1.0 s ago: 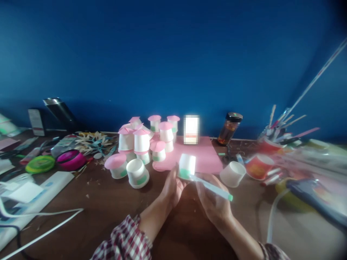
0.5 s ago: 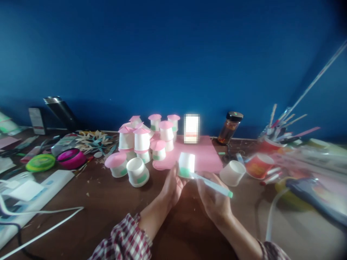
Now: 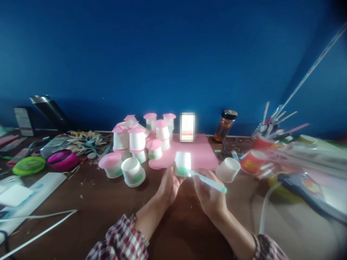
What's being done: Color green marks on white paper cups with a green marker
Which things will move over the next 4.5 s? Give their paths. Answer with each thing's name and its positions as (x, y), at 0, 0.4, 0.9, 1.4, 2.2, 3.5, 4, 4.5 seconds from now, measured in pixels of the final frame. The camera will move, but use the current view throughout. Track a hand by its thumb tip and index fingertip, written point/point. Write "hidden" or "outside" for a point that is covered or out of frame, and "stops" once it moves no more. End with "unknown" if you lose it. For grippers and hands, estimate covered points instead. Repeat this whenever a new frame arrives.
white paper cup with green marks: (183, 164) (184, 165) (183, 164) (184, 165) (188, 170) stops
green marker: (207, 181) (207, 181) (209, 179) (214, 177) (218, 176) stops
left hand: (176, 161)/(182, 158) (176, 162)/(182, 159) (175, 162)/(180, 159) (176, 162)/(184, 161) (182, 164)/(191, 165) stops
right hand: (196, 177)/(193, 174) (196, 177)/(193, 174) (196, 176)/(194, 173) (201, 175)/(199, 172) (204, 172)/(202, 171) stops

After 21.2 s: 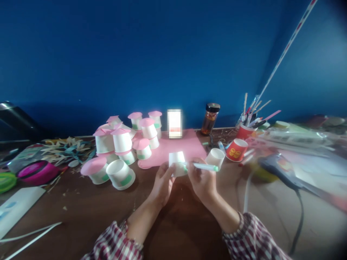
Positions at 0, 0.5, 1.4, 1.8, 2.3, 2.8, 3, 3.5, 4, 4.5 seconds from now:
white paper cup with green marks: (178, 164) (178, 163) (165, 161) (165, 159) (171, 158) (171, 157) (173, 156) (167, 155) (167, 158) (167, 159)
green marker: (203, 166) (203, 166) (188, 175) (194, 171) (191, 174) (191, 173) (191, 172) (199, 166) (195, 175) (194, 175)
left hand: (175, 164)/(176, 163) (174, 165)/(176, 163) (156, 159)/(171, 160) (154, 159)/(168, 160) (162, 161)/(176, 161) (172, 166)/(178, 163) (170, 164)/(181, 162) (165, 162)/(168, 160) (166, 163)/(166, 155) (160, 159)/(167, 156)
right hand: (190, 163)/(188, 164) (190, 164)/(189, 165) (183, 170)/(179, 163) (187, 167)/(185, 158) (183, 169)/(182, 162) (184, 169)/(181, 161) (185, 167)/(183, 160) (191, 164)/(189, 154) (188, 169)/(184, 160) (187, 170)/(183, 161)

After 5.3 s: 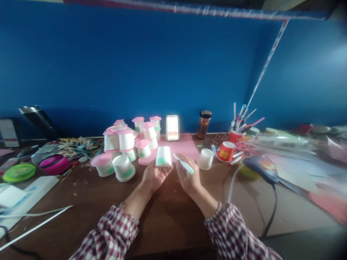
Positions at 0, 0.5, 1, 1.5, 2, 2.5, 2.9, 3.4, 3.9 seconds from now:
green marker: (184, 165) (189, 159) (188, 161) (184, 163) stops
left hand: (160, 158)/(163, 156) (153, 154)/(164, 156) (151, 154)/(164, 157) (151, 155)/(164, 156) (151, 157)/(163, 160) (154, 154)/(165, 154) stops
right hand: (179, 162)/(176, 154) (183, 158)/(180, 158) (181, 161)/(179, 163) (177, 163)/(176, 167) (177, 163)/(175, 167) stops

